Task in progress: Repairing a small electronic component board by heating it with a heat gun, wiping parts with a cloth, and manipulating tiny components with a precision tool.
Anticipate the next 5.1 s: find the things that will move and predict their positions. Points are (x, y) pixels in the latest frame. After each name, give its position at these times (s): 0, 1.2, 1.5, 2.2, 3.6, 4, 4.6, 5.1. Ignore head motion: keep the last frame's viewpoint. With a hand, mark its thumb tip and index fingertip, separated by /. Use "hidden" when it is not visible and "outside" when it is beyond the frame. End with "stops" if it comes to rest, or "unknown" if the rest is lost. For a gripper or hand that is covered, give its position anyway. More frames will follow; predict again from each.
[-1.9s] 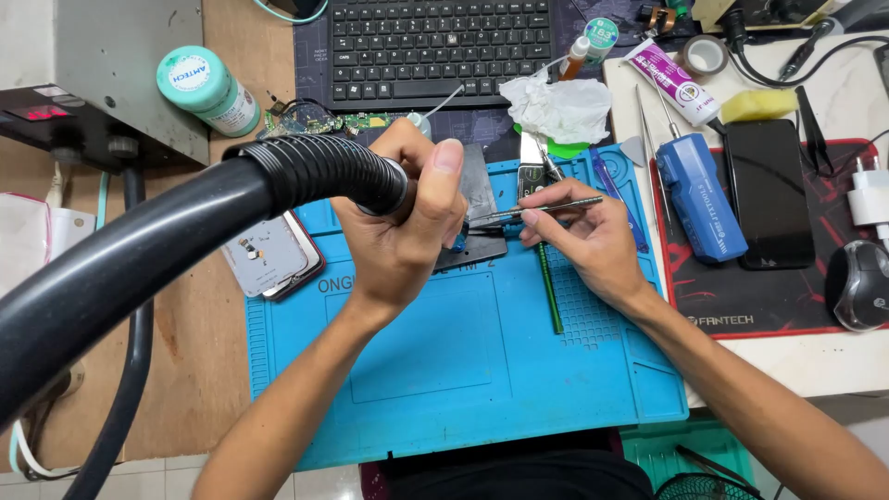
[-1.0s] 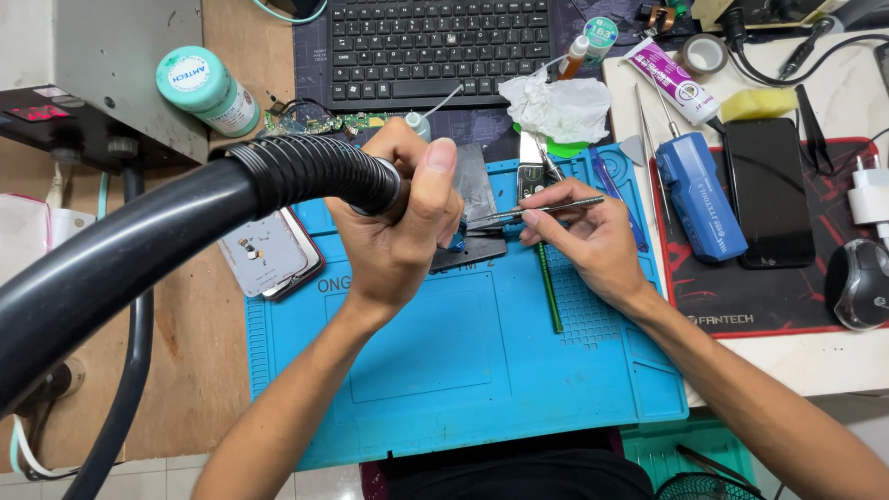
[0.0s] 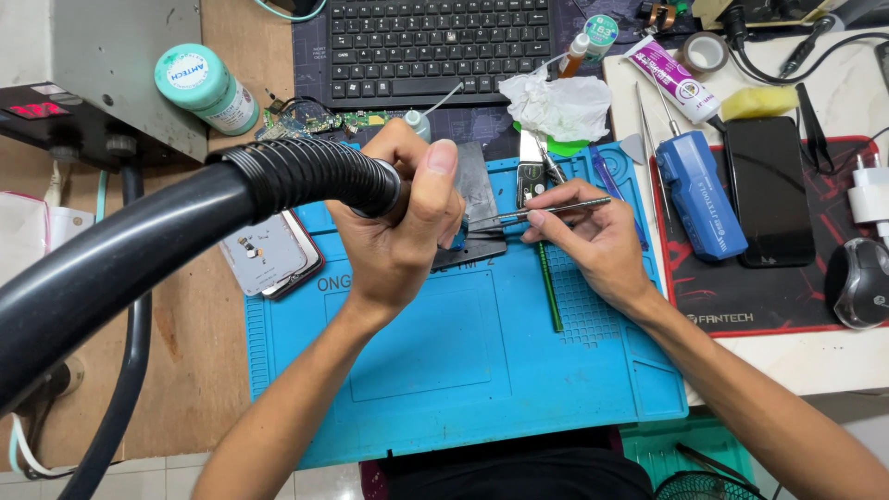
black heat gun with hose: (388, 192) (389, 196) (376, 197) outside outside outside outside outside
metal precision tweezers: (539, 212) (538, 260) (552, 252) (537, 262) (263, 355) (348, 332) (363, 332) (319, 368)
left hand: (450, 150)/(426, 197) (453, 159)/(430, 202) (435, 150)/(420, 197) outside outside outside outside/(2, 154) outside/(69, 172)
right hand: (534, 216)/(528, 208) (531, 267)/(538, 257) (542, 255)/(551, 246) (533, 280)/(520, 254) (234, 406)/(200, 432) (318, 406)/(293, 399) (325, 384)/(316, 389) (344, 372)/(339, 362)

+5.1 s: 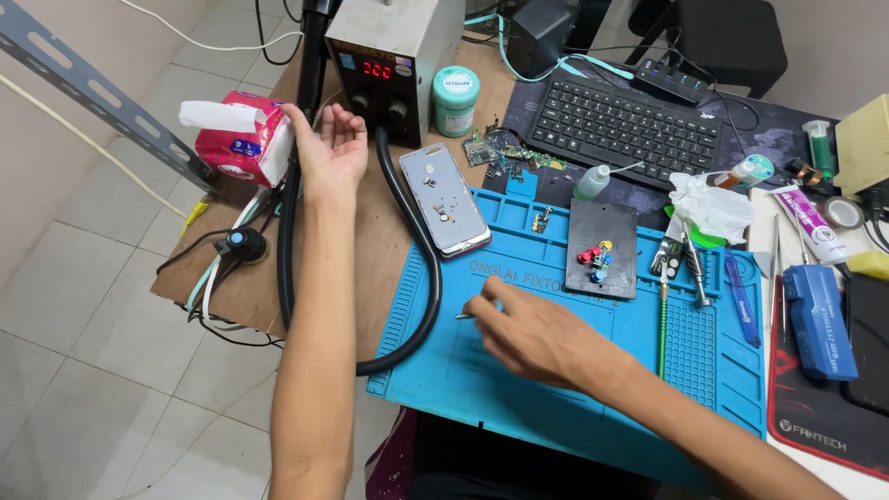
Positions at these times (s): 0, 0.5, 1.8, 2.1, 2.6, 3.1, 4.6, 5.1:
metal precision tweezers: (472, 315) hidden hidden (783, 248) stops
black holder plate with colored magnets: (601, 249) (601, 249) (584, 262) (606, 255) (651, 294) (666, 319) (668, 357) (674, 358)
small blue-green circuit board: (600, 262) (600, 262) (603, 279) (644, 263) (710, 312) (708, 350) (744, 351) (753, 354)
left hand: (281, 104)/(326, 112) (614, 179)/(603, 191) (579, 233)/(576, 233) (583, 233)/(576, 242) (609, 281)/(596, 276) (601, 284)/(592, 276) (571, 348)/(539, 325) (578, 361)/(537, 330)
right hand: (483, 330)/(481, 321) (683, 271)/(687, 242) (637, 304)/(640, 271) (644, 348)/(688, 237) (692, 394)/(770, 263) (698, 395)/(828, 313) (827, 426)/(767, 297) (877, 422)/(763, 301)

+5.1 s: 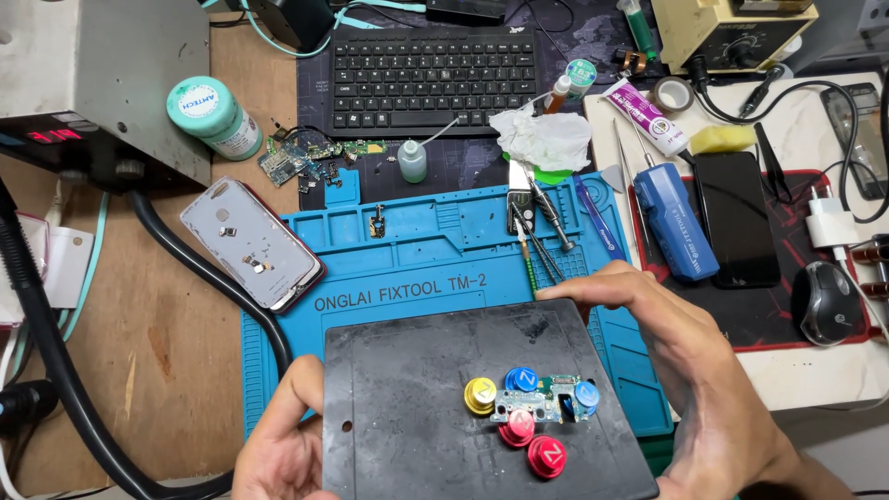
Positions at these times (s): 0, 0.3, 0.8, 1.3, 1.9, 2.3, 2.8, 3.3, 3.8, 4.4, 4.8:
black holder plate with colored magnets: (479, 410) (480, 412) (480, 422) (476, 428) (469, 383) (472, 378) (468, 388) (432, 232) (426, 231) (431, 235) (444, 236)
small blue-green circuit board: (538, 401) (538, 405) (549, 457) (541, 472) (518, 358) (520, 353) (523, 360) (457, 237) stops
crumpled white cloth: (542, 140) (542, 140) (542, 140) (542, 140) (542, 140) (542, 140) (542, 140) (542, 140) (542, 140) (534, 137) (559, 98)
left hand: (354, 484)/(322, 437) (359, 485)/(319, 437) (367, 469)/(320, 444) (362, 470)/(330, 452) (337, 418)/(332, 391) (344, 417)/(335, 390) (349, 439)/(329, 409) (387, 237)/(382, 234) (393, 232)/(367, 227) (386, 197)/(369, 202) (427, 161)/(387, 129)
right hand: outside/(556, 301) outside/(558, 305) outside/(700, 316) outside/(630, 306) (600, 470)/(552, 275) (600, 459)/(552, 269) (608, 464)/(546, 266) (483, 289)/(490, 191) (471, 274)/(480, 198) (525, 172)/(538, 129) (547, 118)/(561, 119)

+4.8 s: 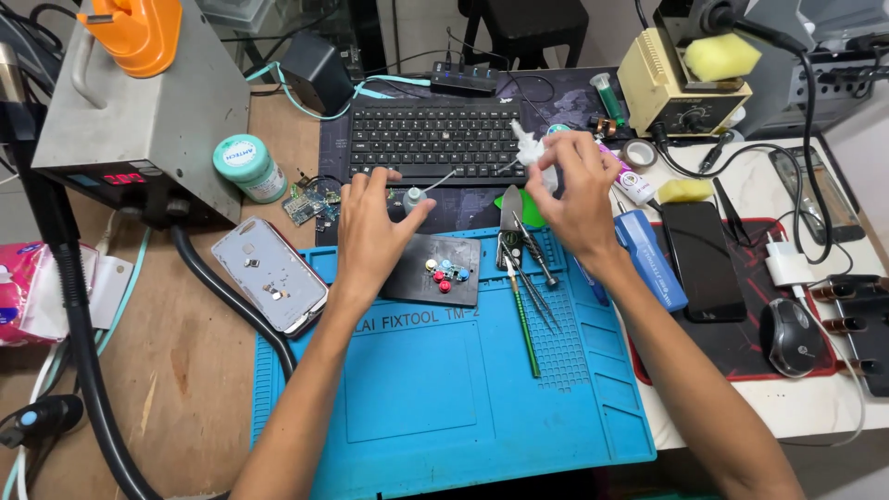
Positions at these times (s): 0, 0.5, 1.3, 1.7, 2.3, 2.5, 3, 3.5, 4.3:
crumpled white cloth: (535, 156) (511, 203) (520, 195) (520, 210) (508, 216) (502, 217) (494, 221) (495, 221) (501, 213)
small squeeze bottle with needle tip: (414, 203) (417, 204) (399, 198) (424, 201) (429, 205) (436, 204) (448, 216) (446, 217) (414, 202)
left hand: (429, 204)/(396, 178) (432, 222)/(411, 192) (412, 206)/(397, 182) (434, 213)/(423, 185) (446, 216)/(426, 191) (446, 214)/(441, 186) (460, 227)/(458, 206) (458, 225)/(456, 206) (428, 204)/(409, 180)
right hand: (531, 172)/(542, 172) (519, 202)/(504, 189) (516, 203)/(513, 173) (515, 203)/(506, 202) (496, 219)/(500, 198) (493, 229)/(494, 198) (498, 232)/(501, 198) (498, 229)/(503, 202) (495, 216)/(497, 198)

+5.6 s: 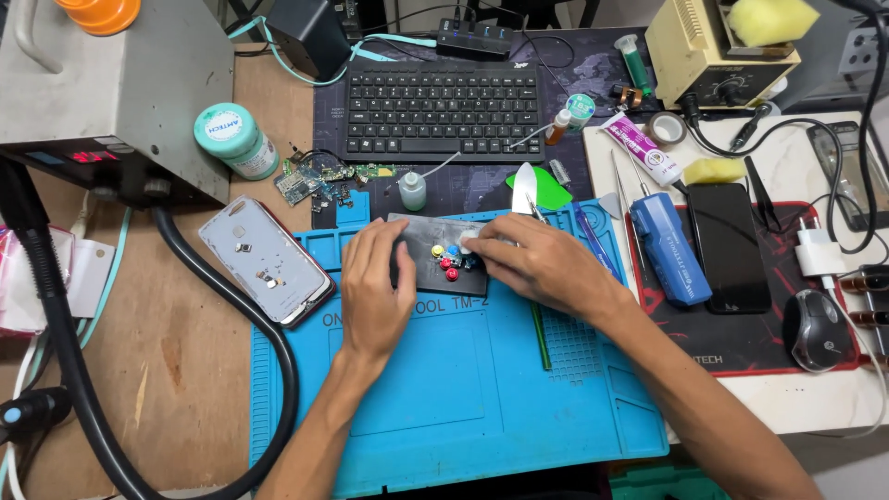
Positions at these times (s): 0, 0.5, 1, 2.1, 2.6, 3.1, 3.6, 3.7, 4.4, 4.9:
crumpled white cloth: (469, 242) (473, 242) (473, 243) (495, 265) (479, 252) (497, 268) (478, 261) (478, 263) (496, 273) (467, 249)
left hand: (402, 247)/(408, 224) (415, 250)/(424, 231) (421, 252)/(428, 236) (429, 259)/(429, 239) (430, 259)/(430, 236) (429, 259)/(427, 235) (430, 259)/(429, 238) stops
right hand: (485, 259)/(475, 254) (488, 267)/(477, 261) (492, 269)/(478, 263) (485, 268)/(476, 263) (486, 263)/(472, 257) (486, 257)/(478, 254) (484, 263)/(478, 267) (480, 262)/(476, 264) (486, 261)/(481, 265) (463, 237)/(460, 235)

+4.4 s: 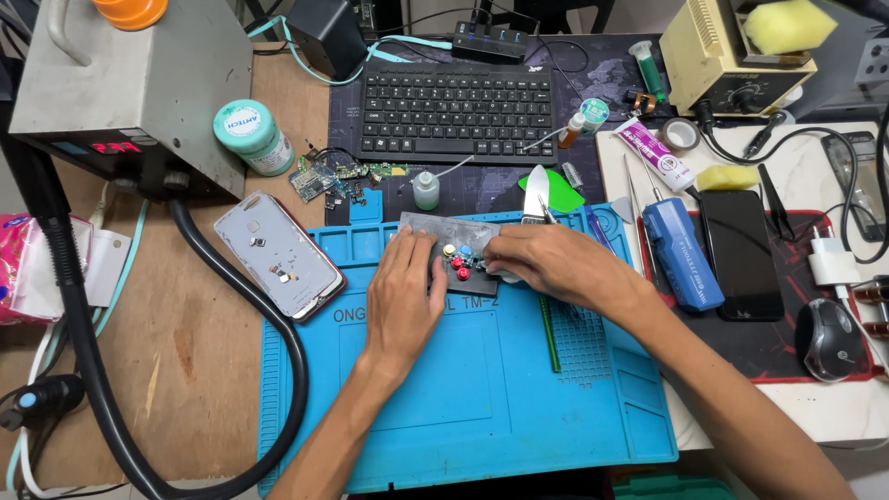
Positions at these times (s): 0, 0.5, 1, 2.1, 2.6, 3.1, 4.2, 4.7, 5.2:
small blue-green circuit board: (467, 260) (467, 260) (467, 260) (467, 260) (477, 246) (479, 229) (487, 231) (489, 237) (518, 237)
crumpled white cloth: (506, 274) (477, 248) (470, 238) (506, 208) (491, 243) (519, 250) (517, 250) (562, 179) (572, 185)
left hand: (439, 259)/(437, 242) (438, 259)/(437, 244) (438, 259)/(436, 246) (436, 259)/(435, 253) (438, 258)/(437, 254) (446, 235)/(449, 233) (480, 217)/(481, 235) (472, 223)/(475, 236) (506, 229)/(507, 234)
right hand: (496, 262)/(490, 265) (473, 237)/(470, 234) (475, 236)/(472, 236) (497, 200)/(490, 197) (484, 252)/(483, 237) (503, 239)/(502, 235) (502, 239)/(501, 236) (567, 208)/(569, 207) (601, 237)/(600, 214)

